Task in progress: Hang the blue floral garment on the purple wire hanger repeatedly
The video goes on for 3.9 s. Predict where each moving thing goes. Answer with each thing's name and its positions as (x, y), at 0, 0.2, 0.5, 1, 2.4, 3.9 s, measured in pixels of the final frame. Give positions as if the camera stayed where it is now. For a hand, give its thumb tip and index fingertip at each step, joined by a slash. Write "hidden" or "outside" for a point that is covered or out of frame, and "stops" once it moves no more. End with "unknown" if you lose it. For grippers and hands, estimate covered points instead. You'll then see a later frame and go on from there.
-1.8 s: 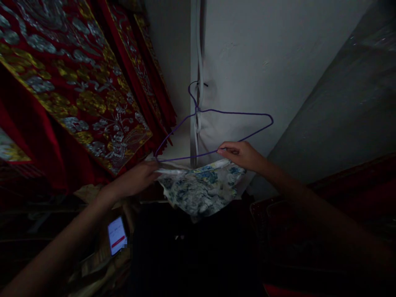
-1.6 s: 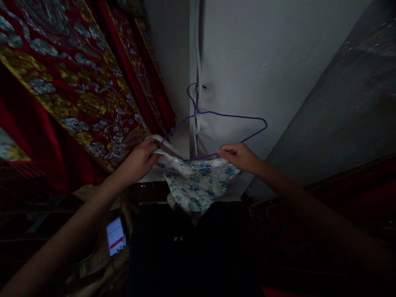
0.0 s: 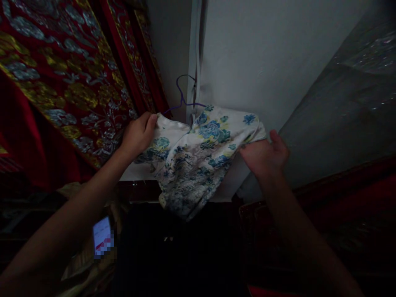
white garment with blue floral print: (193, 157) (193, 150) (159, 226) (185, 170) (184, 168) (189, 171)
purple wire hanger: (186, 111) (164, 111) (141, 158) (213, 131) (201, 126) (201, 126)
left hand: (156, 117)/(157, 125) (155, 120)/(150, 128) (157, 123)/(167, 140) (164, 146)/(175, 153) (167, 193)/(170, 190) (201, 214)/(204, 220)
right hand: (268, 129)/(233, 127) (260, 126)/(220, 121) (186, 200)/(182, 158) (221, 160)/(238, 132) (200, 185)/(196, 193) (211, 139)/(209, 150)

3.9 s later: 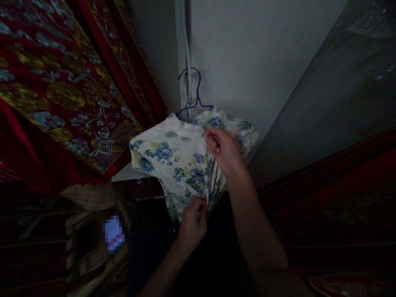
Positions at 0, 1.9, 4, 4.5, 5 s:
white garment with blue floral print: (189, 163) (202, 209) (211, 166) (198, 162) (207, 154)
purple wire hanger: (197, 111) (197, 111) (196, 114) (191, 114) (214, 89)
left hand: (205, 204)/(208, 210) (206, 196)/(212, 199) (156, 123)/(160, 124) (152, 121)/(151, 112) (167, 100)/(167, 96)
right hand: (207, 128)/(206, 140) (215, 185)/(195, 185) (261, 125)/(260, 128) unknown

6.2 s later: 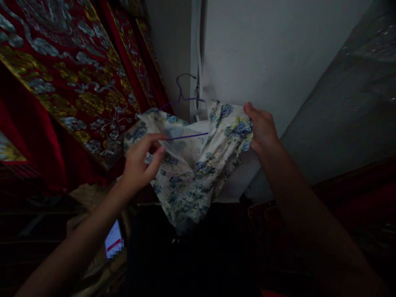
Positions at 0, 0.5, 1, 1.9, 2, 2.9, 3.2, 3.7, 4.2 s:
white garment with blue floral print: (191, 163) (198, 167) (199, 165) (198, 164) (198, 164) (192, 165) (195, 165) (193, 167) (177, 166)
purple wire hanger: (184, 114) (197, 128) stops
left hand: (165, 150)/(167, 138) (198, 192)/(199, 193) (195, 202)/(193, 198) (198, 204)/(194, 202) (198, 204)/(194, 203) (205, 202)/(206, 209) (202, 165)/(200, 151) (199, 146)/(199, 147) (153, 142)/(157, 145)
right hand: (245, 101)/(244, 114) (257, 142)/(258, 141) (192, 199)/(196, 205) (200, 202)/(201, 207) (200, 202)/(201, 209) (207, 126)/(209, 131) (208, 137)/(210, 143) (202, 147)/(207, 154) (199, 175)/(205, 181)

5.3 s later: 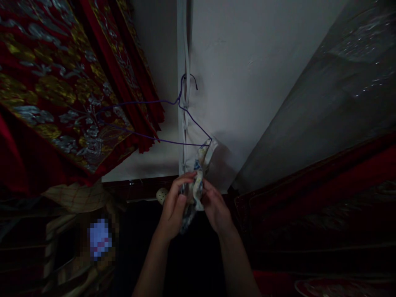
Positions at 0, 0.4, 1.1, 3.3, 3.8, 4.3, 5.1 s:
white garment with blue floral print: (195, 190) (203, 203) (175, 180) (189, 148) (155, 218) (177, 165) (175, 165)
purple wire hanger: (170, 118) (170, 118) (170, 118) (171, 100) (126, 161) (199, 125) (187, 118)
left hand: (185, 192)/(195, 181) (186, 198)/(179, 204) (137, 171)/(143, 169) (137, 118)/(147, 127) (155, 129)/(177, 143) unknown
right hand: (209, 188)/(192, 180) (212, 188)/(214, 192) (205, 146)/(202, 148) unknown

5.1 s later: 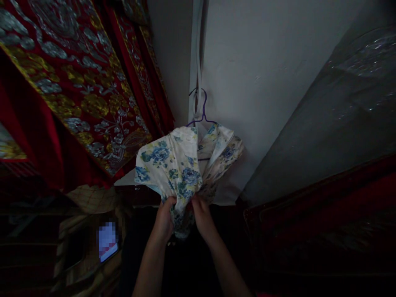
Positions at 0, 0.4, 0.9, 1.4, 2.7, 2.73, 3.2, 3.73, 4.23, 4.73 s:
white garment with blue floral print: (184, 172) (184, 171) (191, 168) (197, 168) (202, 192) (201, 196) (204, 221) (203, 207) (187, 197) (202, 183)
left hand: (176, 199)/(175, 194) (175, 207)/(169, 196) (197, 208)/(199, 212) (193, 167)/(194, 152) (176, 191)/(179, 197) (178, 193)/(181, 199) (203, 206)/(205, 183) (174, 217)/(175, 218) (163, 198)/(161, 205) (165, 154)/(168, 158)
right hand: (193, 193)/(188, 199) (192, 204)/(191, 217) (208, 159)/(207, 168) (206, 146)/(203, 156) (197, 200)/(194, 215) (201, 196)/(196, 210) (212, 194)/(192, 202) (217, 185)/(211, 180) (214, 155)/(210, 155) (229, 166)/(224, 167)

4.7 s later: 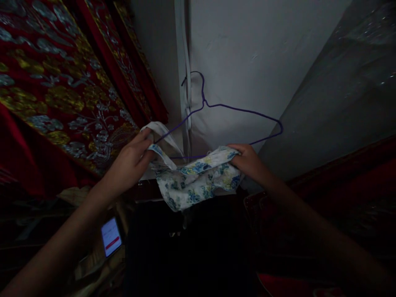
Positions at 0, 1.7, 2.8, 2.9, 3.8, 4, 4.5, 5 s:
white garment with blue floral print: (197, 177) (210, 156) (164, 190) (167, 184) (200, 165) (200, 164) (196, 165) (196, 161)
purple wire hanger: (209, 124) (216, 94) (134, 156) (151, 138) (190, 124) stops
left hand: (154, 149)/(159, 153) (162, 110)/(165, 100) (136, 127)/(139, 128) (130, 118)/(132, 109) (200, 195)/(197, 197) (197, 199)/(197, 202) (197, 205)/(203, 200) (194, 190)/(200, 188)
right hand: (226, 158)/(221, 159) (290, 112)/(280, 126) (207, 151)/(201, 157) (215, 125)/(210, 132) (257, 142)/(253, 142) (235, 192)/(235, 191) (201, 207)/(203, 201) (203, 203)/(203, 203)

